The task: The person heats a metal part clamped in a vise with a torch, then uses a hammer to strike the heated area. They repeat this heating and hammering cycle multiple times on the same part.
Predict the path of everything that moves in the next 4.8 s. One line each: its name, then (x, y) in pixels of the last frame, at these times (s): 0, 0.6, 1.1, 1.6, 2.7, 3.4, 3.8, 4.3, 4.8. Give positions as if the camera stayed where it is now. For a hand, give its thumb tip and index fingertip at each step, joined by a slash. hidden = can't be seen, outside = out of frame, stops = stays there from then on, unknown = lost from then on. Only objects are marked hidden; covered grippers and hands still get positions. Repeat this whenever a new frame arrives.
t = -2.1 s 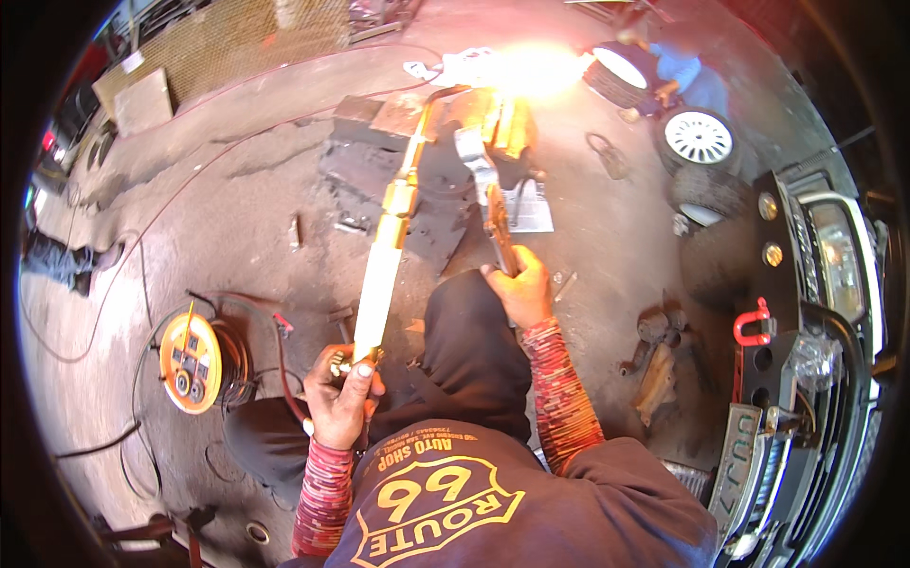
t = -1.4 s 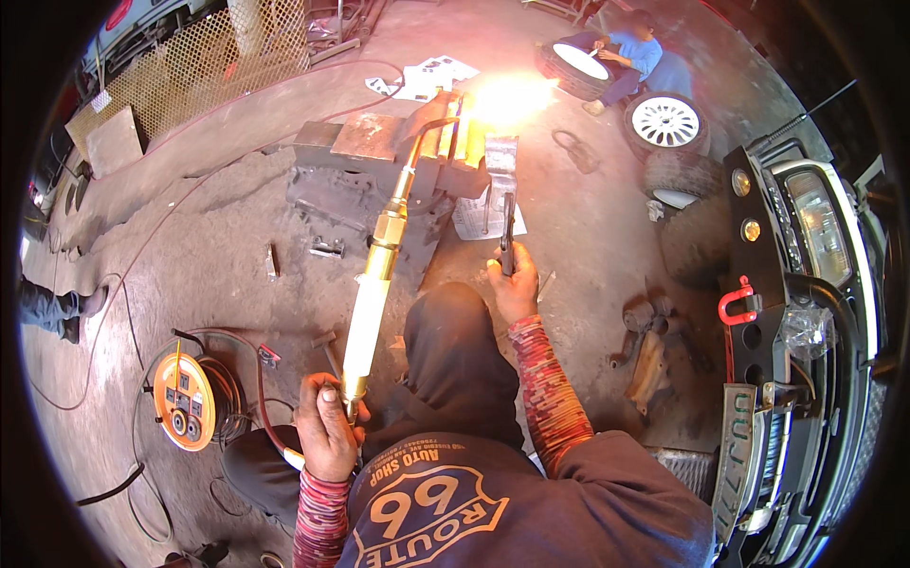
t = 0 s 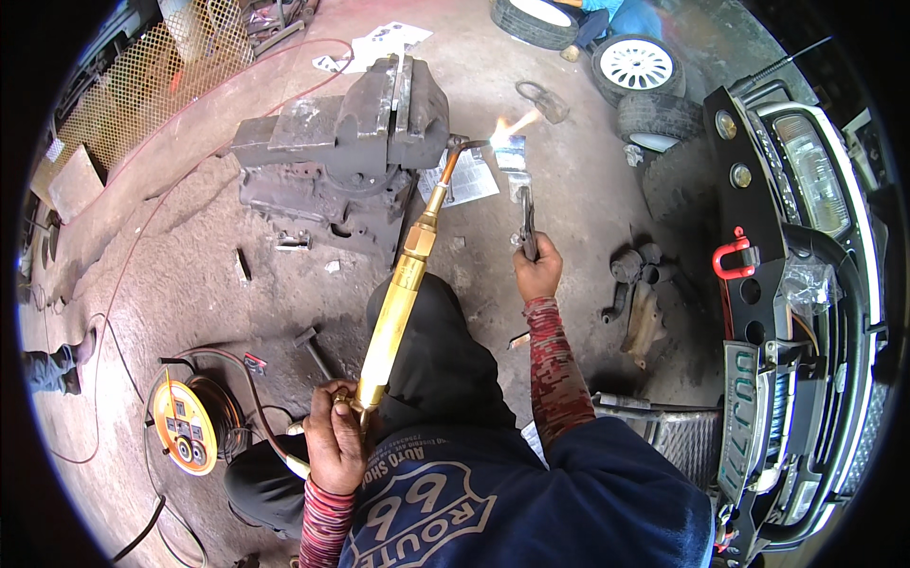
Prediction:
brass gas torch: (408, 280) (411, 282) (413, 284) (412, 287) (411, 292) (394, 292) (394, 293) (386, 298) (391, 300)
bent metal bracket: (512, 158) (509, 157) (507, 162) (504, 165) (496, 169) stops
left hand: (341, 400)/(353, 390) (341, 401)/(352, 393) (342, 404)/(352, 398) (342, 406)/(352, 399) (341, 416)/(349, 405) (332, 418)/(341, 406) (330, 418)/(342, 409) stops

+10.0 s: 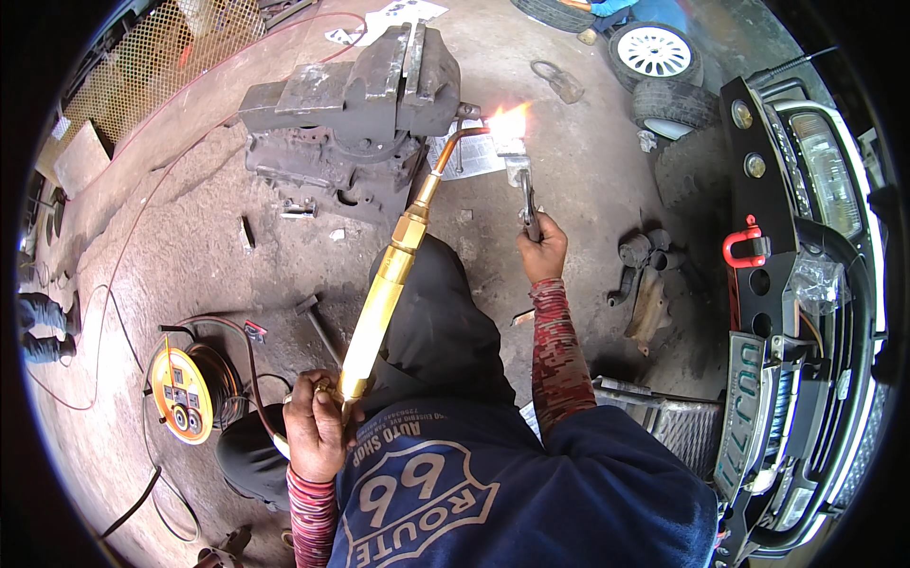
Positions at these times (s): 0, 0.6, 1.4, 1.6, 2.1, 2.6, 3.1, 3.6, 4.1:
brass gas torch: (395, 266) (397, 261) (389, 261) (364, 245) (430, 241) (327, 258) (347, 267) (364, 259) (380, 253)
locking pliers: (529, 206) (528, 206) (528, 207) (530, 207) (556, 227) (572, 222) (453, 195) (432, 166) (422, 154)
bent metal bracket: (512, 143) (512, 144) (511, 145) (519, 144) (566, 162) (593, 152) (432, 129) (422, 126) (429, 115)
left hand: (320, 386)/(336, 381) (323, 386)/(337, 376) (332, 390)/(336, 369) (346, 404)/(345, 366) (337, 339)/(384, 361) (323, 329)/(358, 351) (360, 323)/(379, 325) (373, 339)/(394, 346) (342, 347)/(334, 356)
right hand: (523, 234)/(522, 222) (520, 233)/(520, 220) (521, 235)/(519, 223) (520, 235)/(519, 225) (538, 254)/(540, 246) (550, 246)/(550, 239) (445, 213)/(437, 206) (416, 182)/(420, 182) (406, 165)/(408, 166)

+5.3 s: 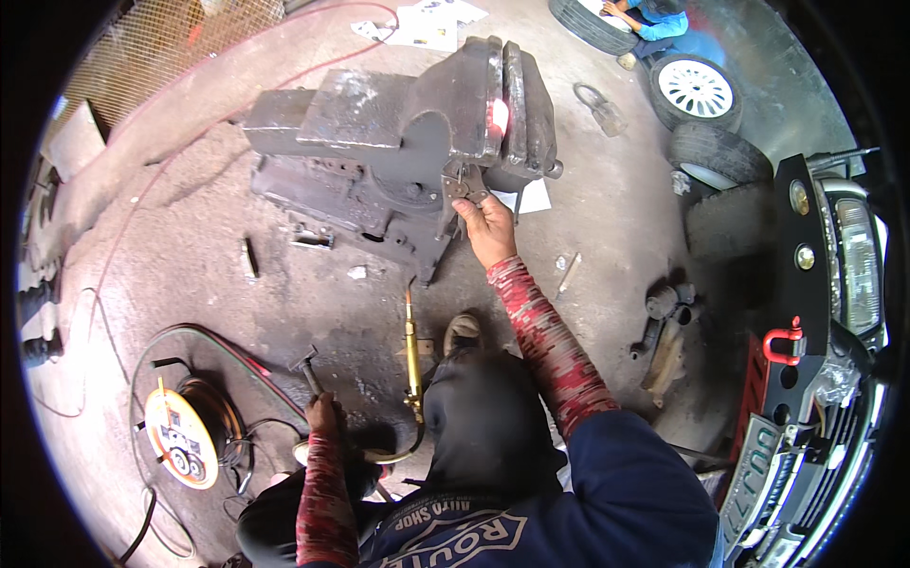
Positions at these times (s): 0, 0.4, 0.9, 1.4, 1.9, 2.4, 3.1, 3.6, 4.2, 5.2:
locking pliers: (466, 189) (461, 192) (457, 189) (454, 182) (443, 186) (446, 189) (456, 186) (452, 186) (441, 185) (485, 233)
bent metal bracket: (492, 131) (465, 140) (444, 142) (438, 140) (432, 136) (435, 136) (439, 126) (433, 126) (436, 125) (449, 155)
steel hammer: (311, 379) (262, 396) (272, 256) (465, 129) (468, 110) outside outside outside (430, 107) (281, 198)
left hand: (327, 389)/(328, 394) (284, 414)/(285, 416) (277, 371)/(271, 330) (418, 189)/(403, 149) (412, 180)/(395, 140) outside outside (375, 101)/(354, 116) (398, 164)/(361, 145) (271, 288)/(258, 319)
right hand: (455, 198)/(458, 196) (456, 205)/(456, 201) (457, 198)/(462, 188) (452, 192)/(464, 191) (438, 202)/(452, 206) (443, 206)/(458, 204) (453, 196)/(466, 189) (447, 196)/(463, 194) (436, 199)/(453, 199) (492, 252)/(497, 247)

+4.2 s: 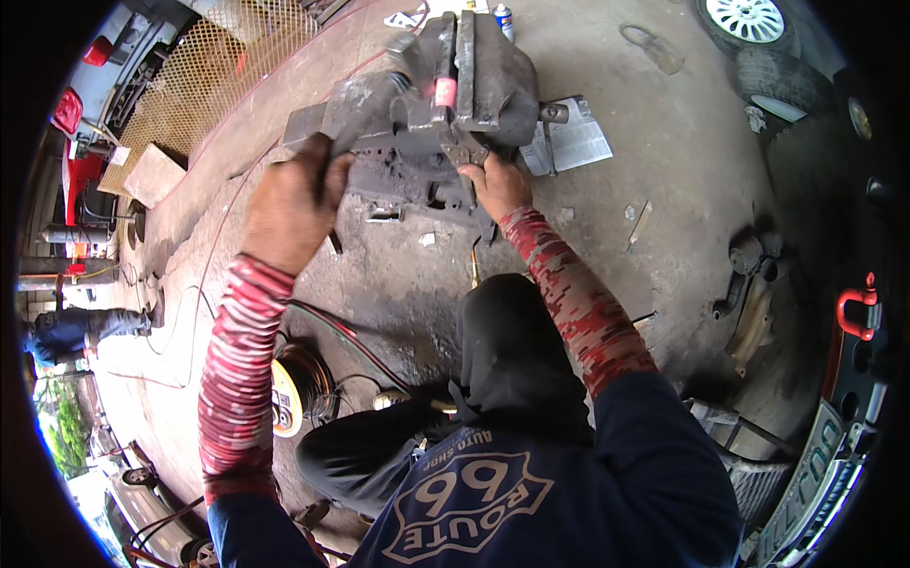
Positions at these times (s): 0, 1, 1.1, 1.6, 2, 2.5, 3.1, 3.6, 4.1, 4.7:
locking pliers: (464, 151) (494, 188) (510, 178) (568, 117) (565, 103) (578, 114) (582, 114) (585, 122) (586, 126) (577, 125)
bent metal bracket: (445, 99) (443, 126) (444, 123) (484, 89) (473, 94) (479, 94) (492, 102) stops
steel hammer: (374, 102) (287, 196) (286, 215) (292, 247) (301, 201) (336, 158) (334, 146) (405, 100) (277, 72) (400, 127)
left hand: (350, 155)/(329, 148) (289, 255)/(290, 278) (288, 272)/(294, 294) (294, 303)/(302, 313) (303, 274)/(309, 275) (331, 242)/(342, 232) (331, 228)/(344, 214) (386, 173)/(373, 146) (332, 129)/(324, 112) (370, 152)/(353, 146)
right hand: (459, 164)/(480, 161) (502, 205)/(511, 200) (522, 196)/(538, 191) (592, 137)/(605, 115) (589, 120)/(590, 92) (600, 132)/(607, 111) (603, 131)/(605, 106) (600, 142)/(604, 118) (600, 145)/(607, 133) (600, 145)/(603, 130)

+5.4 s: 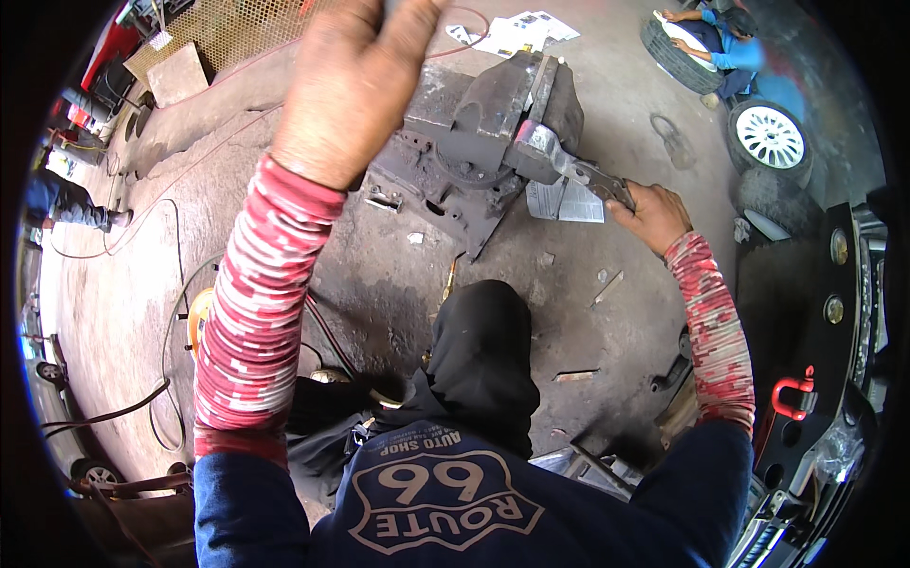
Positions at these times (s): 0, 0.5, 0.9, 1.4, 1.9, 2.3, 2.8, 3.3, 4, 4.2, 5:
locking pliers: (603, 186) (604, 191) (606, 189) (605, 190) (607, 185) (609, 180) (556, 205) (520, 189) (510, 178) (507, 176) (494, 172)
bent metal bracket: (542, 142) (544, 143) (546, 143) (546, 144) (547, 140) (551, 138) (530, 132) (520, 137) (505, 137) (502, 136) (496, 131)
steel hammer: (443, 63) (400, 11) (481, 23) (421, 32) (415, 103) (382, 74) (361, 157) (327, 144) (478, 85) outside (430, 30)
left hand: (435, 21)/(420, 39) (436, 30)/(426, 47) (458, 83)/(429, 86) (429, 94)/(410, 101) (415, 148)/(414, 174) (389, 111)/(410, 137) (363, 201)/(377, 225) (325, 197)/(333, 218) (452, 114)/(426, 115) (408, 35)/(407, 62) (405, 80)/(393, 94)
right hand: (611, 205)/(620, 194) (611, 210)/(617, 199) (613, 209)/(617, 196) (611, 208)/(617, 197) (612, 203)/(621, 199) (614, 200)/(621, 194) (551, 222)/(553, 220) (511, 197)/(508, 195) (497, 183)/(494, 176) (493, 185)/(491, 179) (479, 181)/(477, 175)

